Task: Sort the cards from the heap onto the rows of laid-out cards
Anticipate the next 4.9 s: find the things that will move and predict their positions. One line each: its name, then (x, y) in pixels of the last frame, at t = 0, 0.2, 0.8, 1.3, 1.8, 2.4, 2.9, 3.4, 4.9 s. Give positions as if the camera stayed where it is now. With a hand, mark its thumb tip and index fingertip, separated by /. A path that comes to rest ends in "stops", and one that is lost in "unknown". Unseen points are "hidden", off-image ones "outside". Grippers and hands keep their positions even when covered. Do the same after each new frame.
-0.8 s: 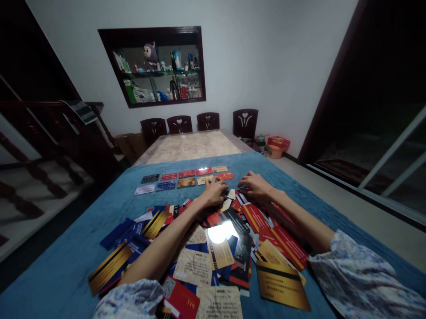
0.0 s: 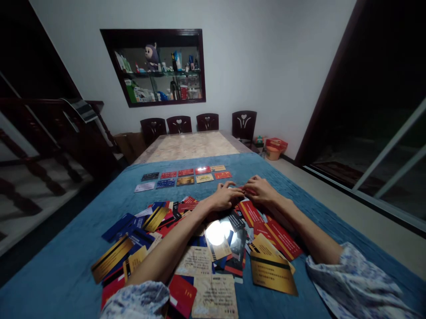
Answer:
pale lavender card: hidden hidden (232, 194) (230, 192) (227, 190) (224, 189) (225, 188) (224, 185) (219, 187)
left hand: (228, 203)/(245, 198) (229, 203)/(246, 200) (225, 199)/(232, 197) (222, 199)/(227, 197) (215, 194)/(224, 194) (214, 192)/(224, 187) (214, 191)/(223, 180) (214, 189)/(219, 180) (211, 194)/(214, 186)
right hand: (244, 192)/(241, 192) (243, 192)/(241, 193) (236, 198)/(233, 194) (234, 199)/(231, 195) (233, 189)/(231, 193) (233, 188)/(227, 184) (234, 192)/(227, 181) (236, 190)/(228, 178) (227, 193)/(224, 182)

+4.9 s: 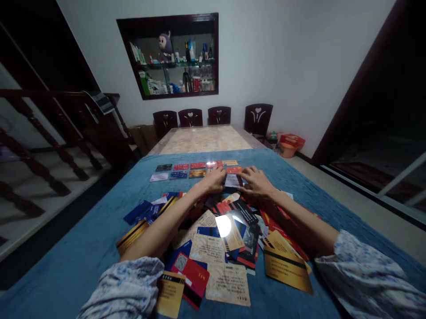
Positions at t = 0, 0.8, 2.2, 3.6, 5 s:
pale lavender card: (232, 181) (218, 182) (181, 184) (159, 178) (159, 178)
left hand: (223, 187)/(226, 180) (208, 189)/(212, 184) (174, 192)/(179, 186) (151, 185)/(158, 181) (151, 186)/(158, 174)
right hand: (239, 188)/(236, 176) (227, 189)/(223, 179) (192, 190)/(190, 181) (168, 181)/(168, 177) (168, 182)/(168, 179)

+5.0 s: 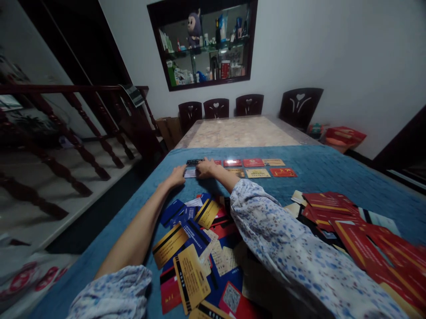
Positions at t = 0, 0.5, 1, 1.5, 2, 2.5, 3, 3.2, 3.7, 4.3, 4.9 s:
dark blue card: (172, 212) (172, 212) (172, 212) (172, 212) (172, 214) (172, 212) (170, 206) (171, 201) (171, 200) (173, 199) (175, 198)
left hand: (181, 180)/(187, 167) (182, 180)/(186, 168) (180, 179)/(181, 172) (172, 199)/(176, 194) (167, 227)/(171, 213) (164, 224)/(170, 211) (161, 212)/(167, 212) (161, 208)/(167, 208) (161, 207)/(170, 192) (164, 205)/(170, 194) (168, 207)/(171, 190)
right hand: (199, 177)/(198, 174) (199, 179)/(199, 174) (201, 185)/(197, 179) (185, 203)/(178, 198) (182, 212)/(177, 208) (182, 212)/(179, 205) (179, 202)/(179, 202) (182, 199)/(181, 199) (187, 198)/(176, 191) (187, 202)/(179, 189) (186, 203)/(182, 188)

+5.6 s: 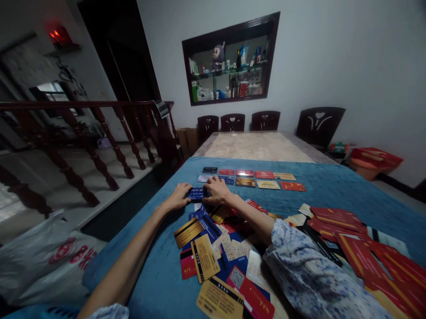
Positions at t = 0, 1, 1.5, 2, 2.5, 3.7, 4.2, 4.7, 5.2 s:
dark blue card: (196, 193) (221, 181) (225, 178) (225, 178) (225, 178) (226, 181) stops
shiny gold card: (188, 232) (188, 232) (188, 232) (188, 232) (188, 232) (188, 232) (188, 232) (187, 232) (189, 223)
left hand: (189, 200)/(195, 190) (213, 188)/(218, 180) (218, 184)/(222, 176) (218, 184)/(222, 179) (218, 184)/(222, 179) (201, 195)/(208, 188) (189, 209)/(195, 205) (188, 217)/(189, 222) (192, 228)/(194, 218)
right hand: (203, 201)/(205, 191) (227, 189)/(228, 182) (231, 185)/(231, 178) (231, 184)/(231, 179) (231, 184)/(231, 181) (222, 186)/(218, 183) (203, 210)/(198, 208) (198, 233)/(193, 226) (198, 223)/(195, 217)

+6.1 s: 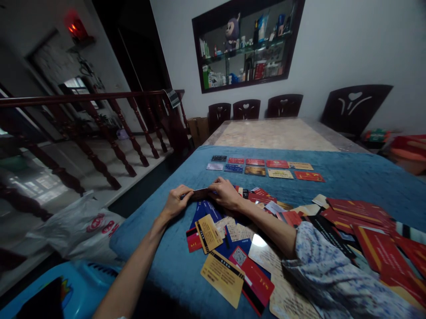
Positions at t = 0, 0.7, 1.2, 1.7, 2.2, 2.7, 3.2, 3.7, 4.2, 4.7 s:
shiny gold card: (201, 193) (203, 190) stops
left hand: (192, 192)/(195, 196) (193, 192)/(196, 192) (198, 191)/(196, 190) (196, 191)/(195, 186) (193, 192)/(195, 185) (192, 193)/(196, 189) (194, 194)/(197, 186) (193, 193)/(196, 183) stops
right hand: (210, 194)/(208, 195) (211, 193)/(209, 194) (208, 192)/(205, 192) (209, 187)/(207, 187) (209, 187)/(206, 187) (213, 189)/(206, 183) (215, 190)/(206, 184) (213, 190)/(206, 181) (211, 190)/(208, 183) (212, 191)/(210, 182)

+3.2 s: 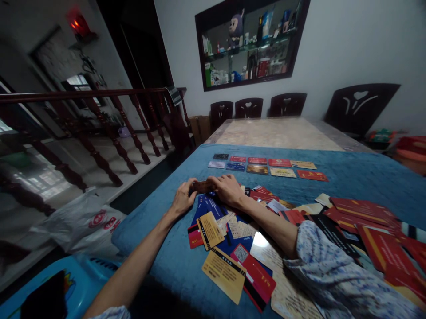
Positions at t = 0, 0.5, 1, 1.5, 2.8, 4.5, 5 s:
shiny gold card: (203, 186) (203, 186) (203, 185) (203, 185) (247, 174) (256, 166) (255, 167)
left hand: (196, 192)/(199, 183) (194, 191)/(198, 181) (196, 193)/(198, 179) (197, 192)/(200, 180) (238, 180)/(242, 172) (246, 172)/(250, 170) (247, 171)/(252, 164)
right hand: (216, 188)/(208, 181) (214, 188)/(207, 179) (213, 188)/(210, 180) (213, 188)/(211, 180) (255, 181)/(256, 176) unknown

